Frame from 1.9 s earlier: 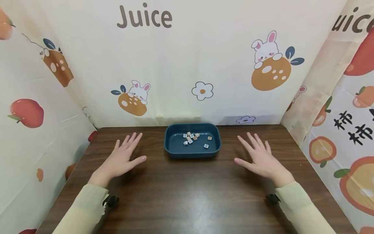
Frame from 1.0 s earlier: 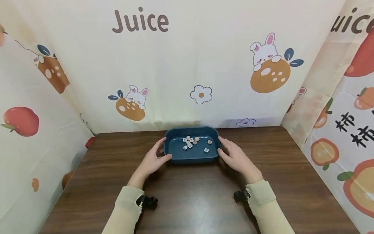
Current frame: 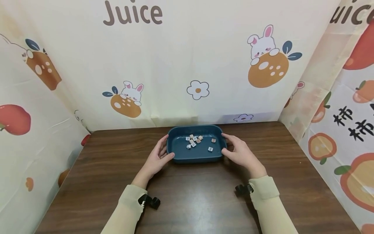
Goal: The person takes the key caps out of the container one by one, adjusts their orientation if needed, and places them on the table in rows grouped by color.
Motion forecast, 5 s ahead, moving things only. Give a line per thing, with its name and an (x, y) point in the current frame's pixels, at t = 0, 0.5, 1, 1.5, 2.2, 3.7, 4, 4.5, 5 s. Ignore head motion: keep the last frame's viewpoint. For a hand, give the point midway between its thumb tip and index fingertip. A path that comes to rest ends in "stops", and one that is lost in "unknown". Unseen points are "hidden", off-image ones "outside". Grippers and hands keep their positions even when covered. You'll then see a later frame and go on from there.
right hand: (224, 142) (219, 138) (194, 134) (186, 134) (186, 138) (187, 141) (186, 140) (185, 136) (187, 135)

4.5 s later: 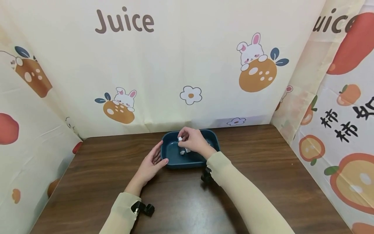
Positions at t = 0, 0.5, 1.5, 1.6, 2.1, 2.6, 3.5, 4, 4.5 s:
white keycap: (180, 138) (182, 138) (187, 149) (188, 149) (187, 154) (178, 164) (169, 175) stops
right hand: (178, 141) (181, 140) (186, 151) (186, 151) (185, 156) (176, 166) (168, 178) stops

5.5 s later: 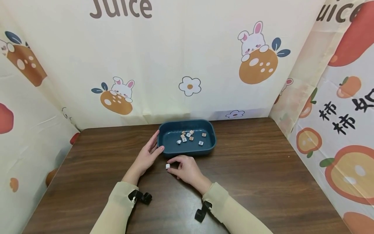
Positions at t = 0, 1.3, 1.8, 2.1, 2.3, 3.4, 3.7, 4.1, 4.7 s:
white keycap: (179, 142) (179, 142) (179, 142) (179, 142) (178, 141) (176, 139) (176, 136) (176, 134) (179, 137)
right hand: (167, 168) (182, 140) (179, 134) (176, 137) (176, 139) (175, 140) (175, 138) (175, 135) (178, 139)

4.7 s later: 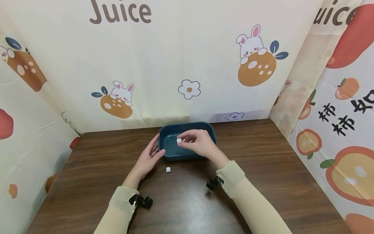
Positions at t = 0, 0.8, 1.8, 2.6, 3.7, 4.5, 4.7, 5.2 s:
white keycap: (179, 140) (179, 154) (175, 167) stops
right hand: (178, 142) (177, 157) (173, 170) (175, 170) (174, 170) (174, 169) (175, 167) (175, 166)

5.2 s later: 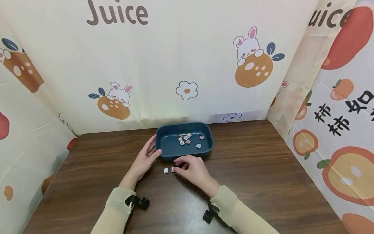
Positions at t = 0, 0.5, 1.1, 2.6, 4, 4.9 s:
right hand: (173, 167) (173, 156) (183, 131) (184, 139) (181, 140) (179, 139)

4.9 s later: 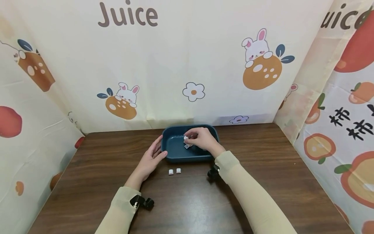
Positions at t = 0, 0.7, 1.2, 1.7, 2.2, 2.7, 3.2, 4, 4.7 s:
white keycap: (186, 138) (183, 133) (188, 143) (191, 152) (192, 151) (188, 158) (184, 169) stops
right hand: (184, 140) (182, 135) (186, 144) (189, 153) (190, 154) (186, 160) (183, 171) stops

